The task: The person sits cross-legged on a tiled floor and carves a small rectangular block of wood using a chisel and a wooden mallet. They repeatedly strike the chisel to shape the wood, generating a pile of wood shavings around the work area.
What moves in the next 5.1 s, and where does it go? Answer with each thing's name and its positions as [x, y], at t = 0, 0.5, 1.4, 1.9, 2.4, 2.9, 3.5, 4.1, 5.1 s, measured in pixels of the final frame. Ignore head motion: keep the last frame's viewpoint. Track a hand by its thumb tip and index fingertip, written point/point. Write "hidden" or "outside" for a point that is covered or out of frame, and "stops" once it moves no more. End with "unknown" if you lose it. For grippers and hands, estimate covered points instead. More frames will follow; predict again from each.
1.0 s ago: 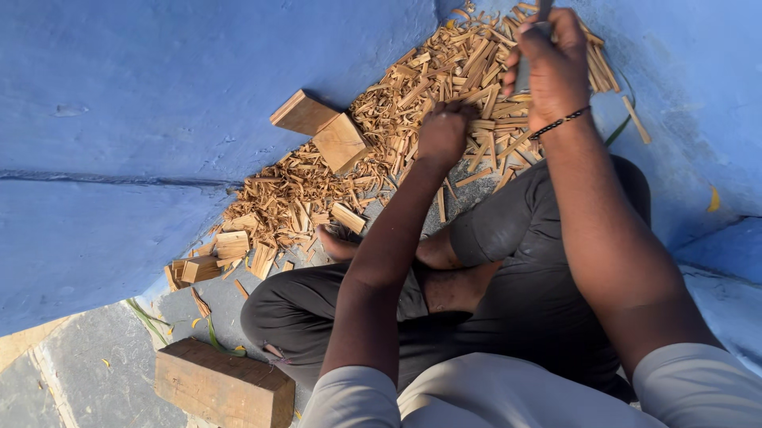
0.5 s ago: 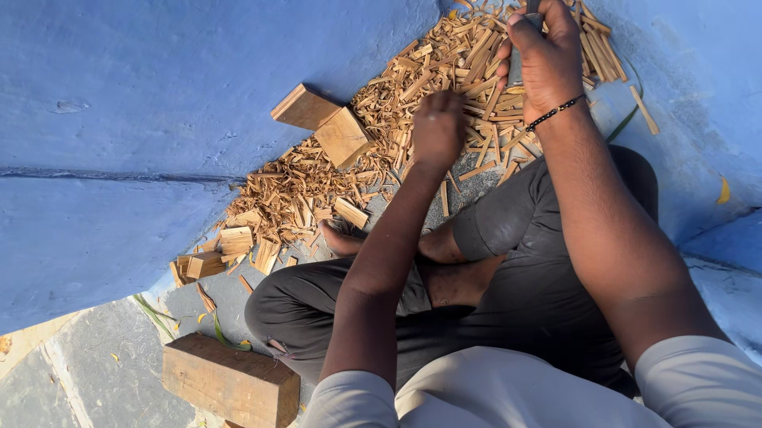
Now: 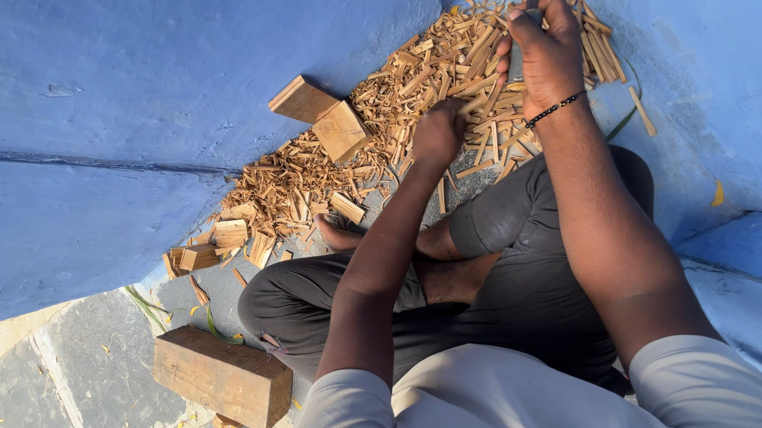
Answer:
wide flat metal chisel: [530, 18] [517, 21] [435, 62] [391, 128] [378, 135] [379, 137] [386, 141] [379, 149] [380, 151]
small thin wooden stick: hidden hidden [356, 153] [326, 147] [315, 151] [303, 154] [319, 130] [310, 132] [323, 131]
left hand: [465, 116]/[465, 104] [485, 149]/[488, 129] [361, 137]/[365, 123] [332, 137]/[336, 134] [342, 154]/[333, 152] [321, 144]/[317, 138] [332, 142]/[334, 133] [339, 142]/[339, 133] [332, 142]/[333, 130]
right hand: [514, 16]/[516, 18] [499, 25]/[503, 25] [434, 94]/[439, 91] [400, 154]/[406, 147] [391, 162]/[397, 150] [391, 163]/[398, 152] [391, 164]/[398, 157] [387, 172]/[394, 166] [388, 175]/[394, 173]

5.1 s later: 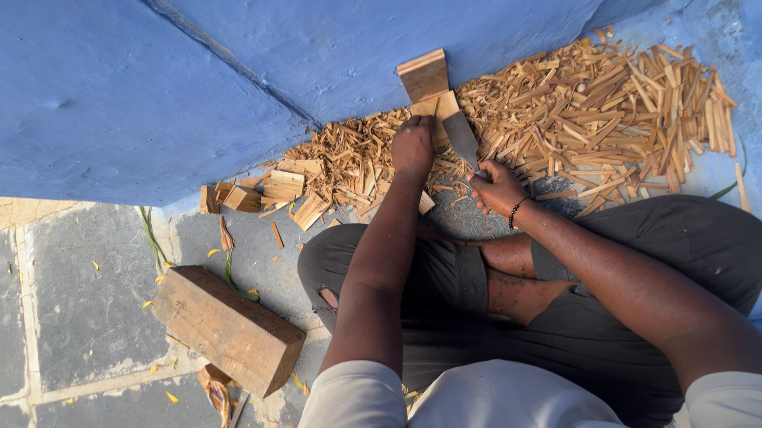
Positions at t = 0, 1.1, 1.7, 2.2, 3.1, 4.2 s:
wide flat metal chisel: [468, 152] [468, 153] [453, 146] [444, 140] [454, 149] [453, 128]
left hand: [426, 128]/[430, 117] [464, 186]/[459, 139] [456, 160]/[449, 131] [448, 153]/[441, 119] [429, 134]/[427, 131] [454, 157]/[457, 129]
right hand: [469, 177]/[471, 177] [475, 191]/[473, 173] [463, 175]/[455, 169] [460, 167]/[458, 157] [465, 169]/[465, 157] [463, 164]/[456, 152]

